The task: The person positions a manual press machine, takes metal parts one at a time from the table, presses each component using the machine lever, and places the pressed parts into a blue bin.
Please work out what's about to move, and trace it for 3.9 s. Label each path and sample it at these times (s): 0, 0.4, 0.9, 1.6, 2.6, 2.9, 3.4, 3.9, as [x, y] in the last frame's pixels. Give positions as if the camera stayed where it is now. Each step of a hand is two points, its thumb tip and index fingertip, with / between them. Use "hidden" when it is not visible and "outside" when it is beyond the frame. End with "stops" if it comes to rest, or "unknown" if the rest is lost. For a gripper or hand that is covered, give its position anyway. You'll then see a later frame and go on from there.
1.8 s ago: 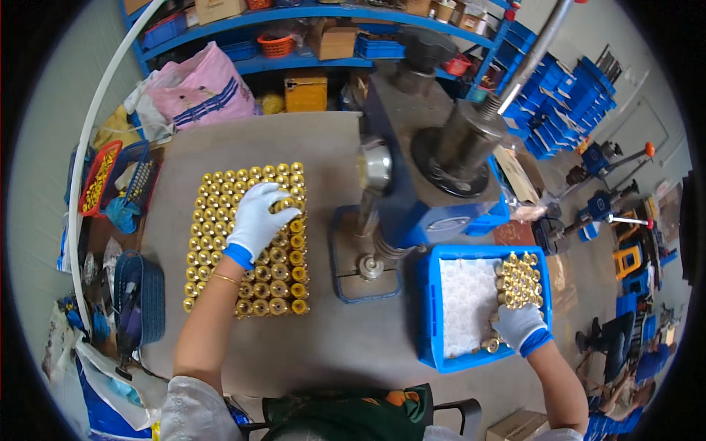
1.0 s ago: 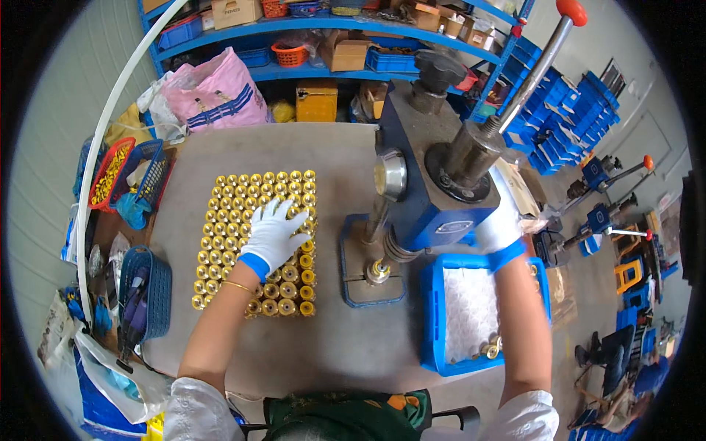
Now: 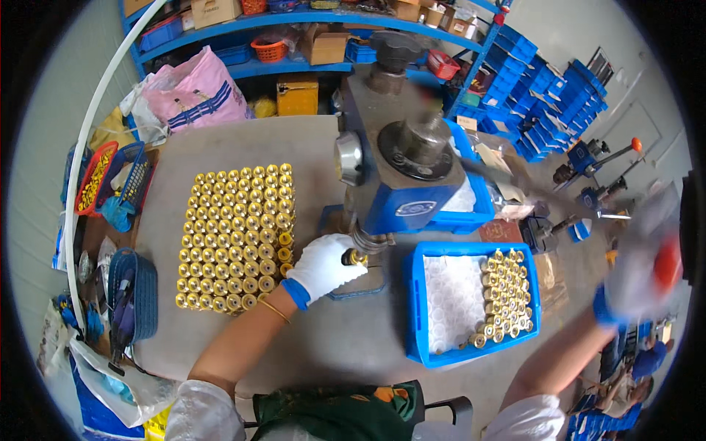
steel press lever with red knob: [568, 206] [496, 60] [496, 60] [496, 60] [558, 238] [471, 291] [485, 82] [492, 63]
gold metal cap: [353, 258] [292, 236] [266, 229] hidden [279, 234] stops
gold metal cap: hidden hidden [471, 337] [479, 327] [361, 260] [346, 263] [349, 258] [271, 237]
left hand: [362, 270]/[357, 251] [304, 243]/[295, 234] [271, 239]/[265, 221] [278, 248]/[279, 225] [362, 271]/[350, 259] [363, 273]/[354, 256] [360, 269]/[353, 254] [279, 248]/[272, 228]
right hand: [650, 243]/[648, 214] [484, 307]/[487, 307] [467, 342]/[481, 337] [486, 331]/[490, 327] [628, 249]/[641, 235] [443, 312]/[465, 260] [541, 158]/[500, 115] [463, 342]/[481, 339]

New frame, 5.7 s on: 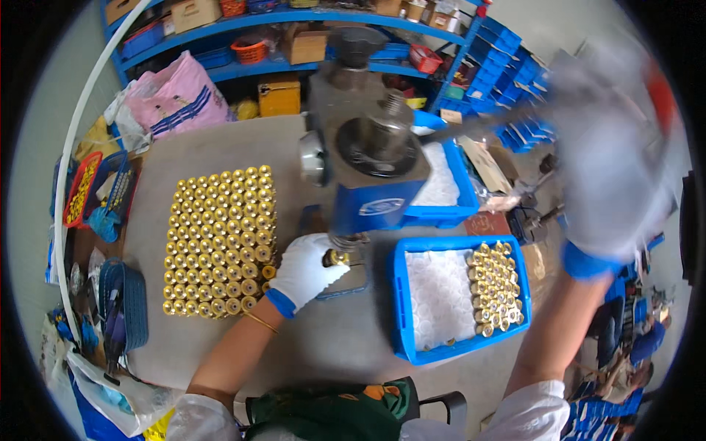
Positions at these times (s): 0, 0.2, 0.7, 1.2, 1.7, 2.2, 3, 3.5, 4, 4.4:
steel press lever with red knob: [529, 110] [487, 36] [487, 36] [487, 36] [505, 106] [456, 270] [493, 29] [493, 29] [493, 29] [523, 266]
gold metal cap: [334, 258] [330, 257] [260, 262] [266, 270] stops
gold metal cap: hidden hidden [478, 260] [356, 261] [339, 258] [336, 263] [275, 250] [267, 287] stops
gold metal cap: hidden hidden hidden hidden hidden hidden hidden [464, 245] [336, 260] [339, 263]
left hand: [353, 267]/[345, 249] [340, 265]/[334, 249] [268, 270]/[263, 250] [268, 285]/[263, 256] [348, 270]/[342, 248] [351, 273]/[342, 254] [290, 262]/[280, 243] [272, 302]/[270, 274] [337, 281]/[329, 247] [350, 271]/[340, 252]
right hand: [657, 149]/[607, 95] [471, 181]/[463, 164] [475, 262]/[485, 256] [357, 269]/[365, 251] [576, 90]/[485, 56] [428, 307]/[454, 248] [477, 275]/[486, 262] [460, 261]/[468, 245] [364, 248]/[356, 227] [546, 329]/[554, 284]

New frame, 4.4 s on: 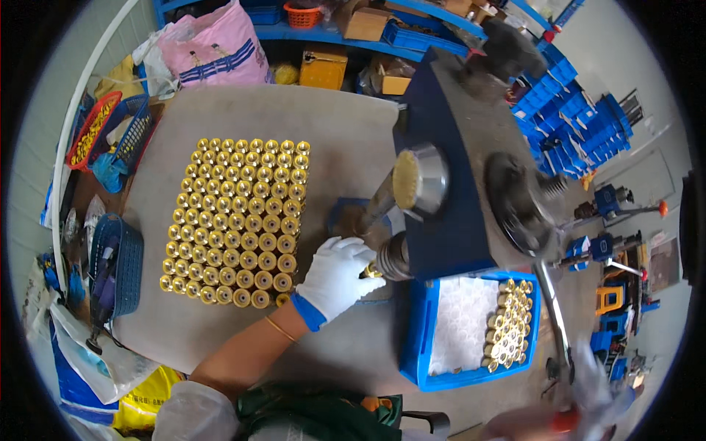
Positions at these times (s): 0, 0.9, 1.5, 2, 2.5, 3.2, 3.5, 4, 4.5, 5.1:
steel press lever with red knob: [556, 325] [633, 122] stops
gold metal cap: [372, 270] [373, 261] [291, 296] [294, 289] [294, 289] hidden hidden hidden hidden hidden
left hand: [381, 282]/[376, 259] [381, 274]/[373, 254] [292, 310]/[293, 288] [290, 342]/[280, 305] [279, 364]/[271, 344] [279, 368]/[272, 349] [273, 363]/[271, 344] [280, 363]/[281, 346] [266, 357]/[266, 336] [269, 372]/[267, 347]
right hand: [555, 387]/[573, 347] [659, 209]/[593, 133] [599, 322]/[577, 287] [509, 339]/[512, 314] [449, 328]/[452, 319] [448, 339]/[451, 333] [435, 341]/[438, 337] [430, 346]/[433, 342] [431, 343]/[437, 339] [419, 359]/[437, 337]

